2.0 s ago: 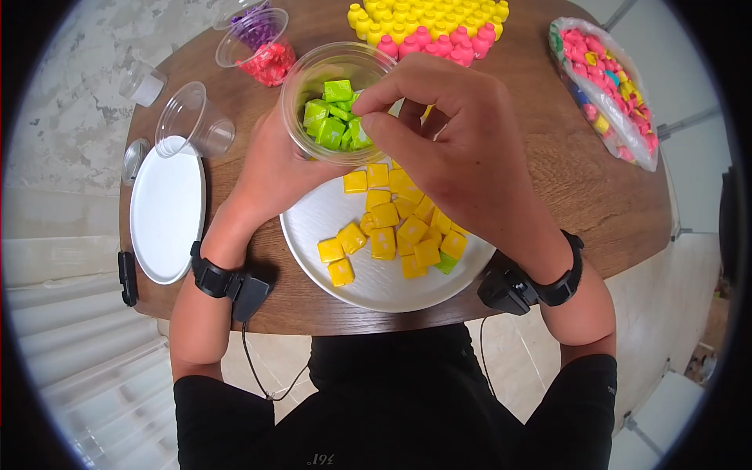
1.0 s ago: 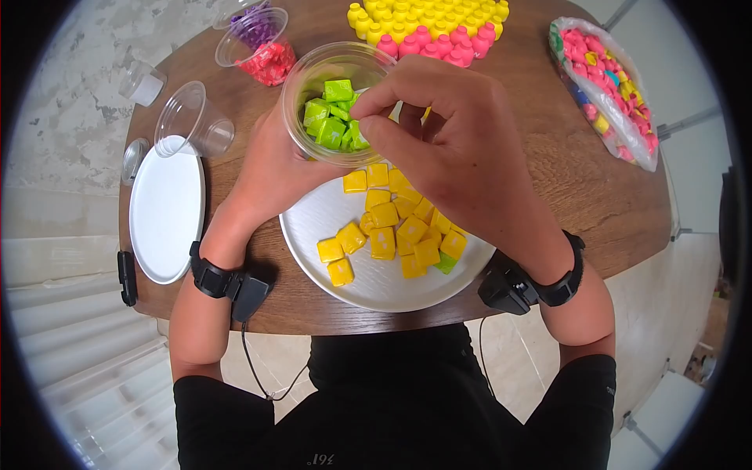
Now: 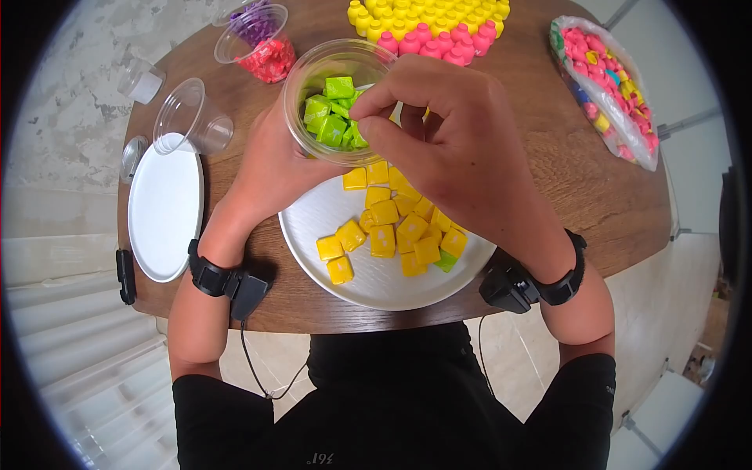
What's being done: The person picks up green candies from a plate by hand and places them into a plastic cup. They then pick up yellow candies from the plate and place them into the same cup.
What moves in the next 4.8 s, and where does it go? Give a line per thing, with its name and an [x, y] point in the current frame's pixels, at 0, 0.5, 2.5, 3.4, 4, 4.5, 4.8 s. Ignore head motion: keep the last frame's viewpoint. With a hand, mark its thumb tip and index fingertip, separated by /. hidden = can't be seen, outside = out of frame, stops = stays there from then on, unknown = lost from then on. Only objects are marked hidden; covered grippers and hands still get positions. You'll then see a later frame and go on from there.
right hand: [370, 119]/[373, 113] [371, 120]/[372, 113] [373, 123]/[374, 116] [374, 126]/[375, 119] [375, 128]/[377, 122] [374, 133]/[375, 125] [375, 138]/[374, 128]

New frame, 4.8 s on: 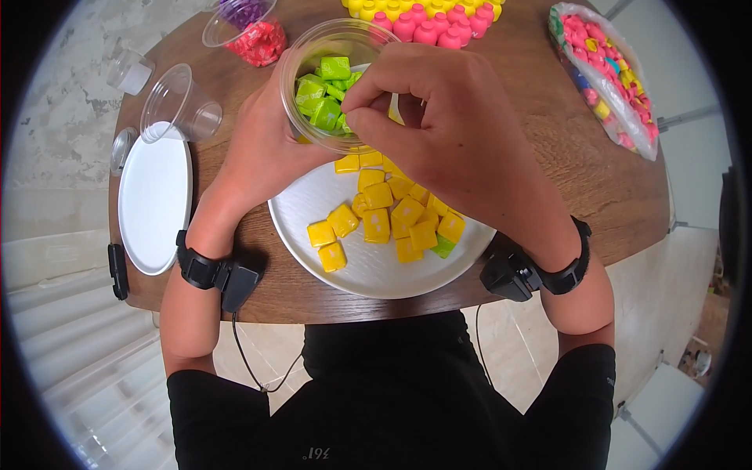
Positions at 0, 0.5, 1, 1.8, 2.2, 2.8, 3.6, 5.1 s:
clear plastic cup of green candies: [336, 86] [341, 86] [342, 88] [345, 89] stops
right hand: [368, 116]/[366, 107] [367, 119]/[371, 111] [365, 122]/[373, 114] [367, 127]/[373, 118] [366, 127]/[372, 118] [367, 128]/[372, 119] [366, 126]/[381, 125] [368, 131]/[379, 132]

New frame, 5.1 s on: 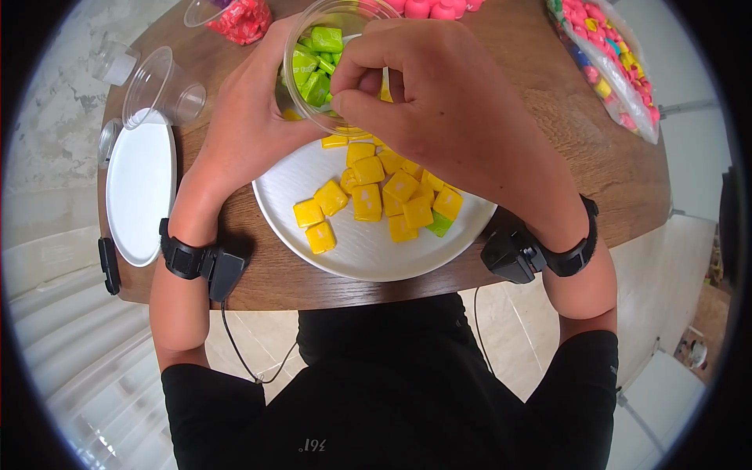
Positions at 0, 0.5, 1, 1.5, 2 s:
right hand: [355, 100]/[368, 101] [354, 100]/[361, 89] [355, 98]/[363, 91] [364, 95]/[376, 96] [375, 102]/[382, 103]

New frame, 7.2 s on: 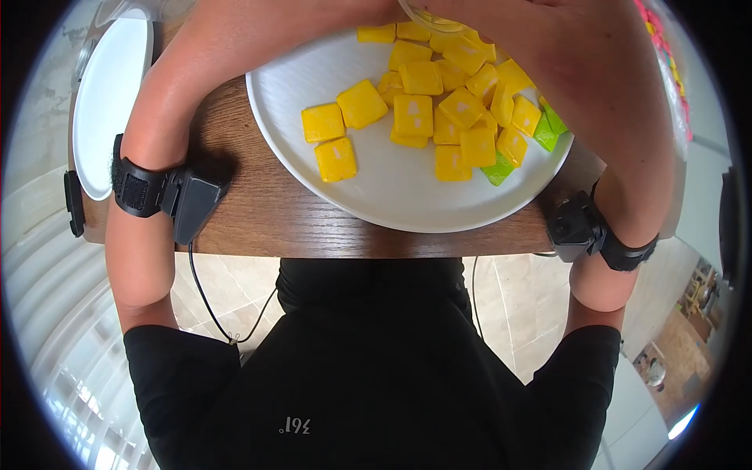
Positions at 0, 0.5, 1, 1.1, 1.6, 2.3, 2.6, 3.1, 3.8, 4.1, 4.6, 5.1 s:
clear plastic cup of green candies: [423, 9] [417, 7] outside outside outside outside outside outside outside outside outside outside
green wrapped square candy: hidden hidden hidden hidden hidden [565, 30] [564, 35] [562, 43] outside outside outside outside
left hand: [428, 21]/outside [400, 12]/outside [408, 11]/outside [405, 13]/outside [386, 9]/outside outside outside outside [310, 9]/outside outside outside outside

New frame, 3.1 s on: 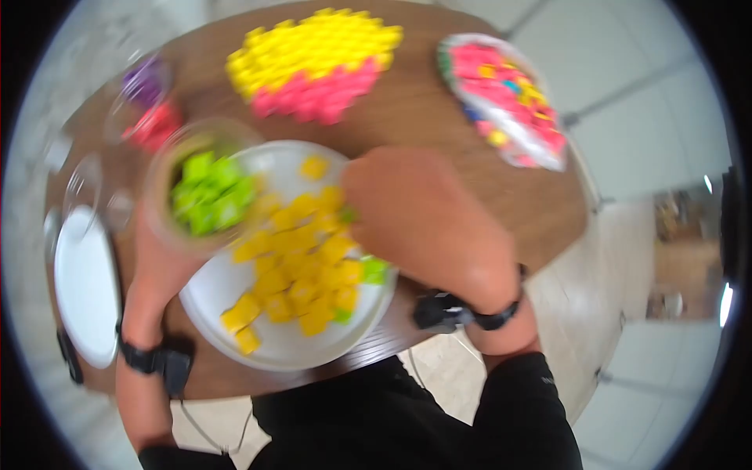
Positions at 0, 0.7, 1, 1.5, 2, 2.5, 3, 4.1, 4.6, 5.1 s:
clear plastic cup of green candies: [209, 188] [187, 185] [198, 183] [220, 181] [224, 182] [223, 181] [215, 182] [167, 176] [225, 179] [234, 176]
green wrapped square candy: [348, 215] [299, 182] [283, 171] [283, 171] [298, 178] [254, 158] hidden hidden hidden hidden
green wrapped square candy: [376, 264] [376, 264] [376, 264] [376, 264] [376, 264] [376, 264] [376, 264] hidden [295, 171] [247, 188]
left hand: [239, 213]/[205, 142] [208, 216]/[177, 146] [225, 209]/[196, 140] [247, 218]/[208, 142] [248, 217]/[208, 144] [250, 218]/[209, 140] [247, 215]/[208, 140] [188, 195]/[175, 136] [244, 216]/[202, 141] [244, 222]/[207, 143]
right hand: [363, 214]/[362, 207] [344, 204]/[347, 191] [345, 182]/[346, 172] [325, 165]/[317, 151] [298, 185]/[305, 172] [268, 169]/[259, 148] [355, 215]/[349, 198] [314, 245]/[312, 230] [288, 188]/[293, 171] [262, 184]/[259, 173]

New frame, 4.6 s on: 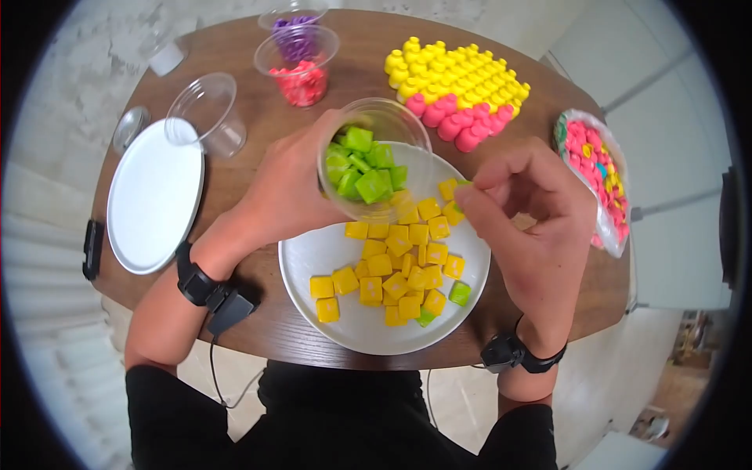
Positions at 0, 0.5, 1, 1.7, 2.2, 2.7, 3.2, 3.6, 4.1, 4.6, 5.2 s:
clear plastic cup of green candies: [371, 160] [379, 161] [376, 158] [377, 158] [378, 156] [352, 160] [344, 162] [335, 141] [336, 148] stops
green wrapped square candy: [463, 186] [405, 179] [404, 167] [403, 168] [405, 169] hidden hidden hidden hidden hidden hidden
green wrapped square candy: [459, 293] [459, 293] [459, 293] [452, 294] hidden hidden hidden hidden [307, 108] [314, 93] [312, 102]
left hand: [374, 199]/[362, 118] [368, 204]/[365, 121] [371, 202]/[363, 119] [371, 199]/[361, 126] [369, 204]/[364, 118] [377, 206]/[358, 119] [372, 204]/[358, 119] [369, 190]/[346, 107] [371, 193]/[349, 109] [370, 196]/[350, 115] [369, 197]/[349, 119]
right hand: [453, 196]/[468, 186] [423, 182]/[424, 172] [464, 266]/[466, 251] [454, 294]/[449, 278] [420, 197]/[420, 192] [395, 176]/[393, 165] [322, 139]/[334, 135] [305, 81]/[306, 83] [304, 81]/[302, 83] [307, 68]/[304, 71] [307, 74]/[305, 78]

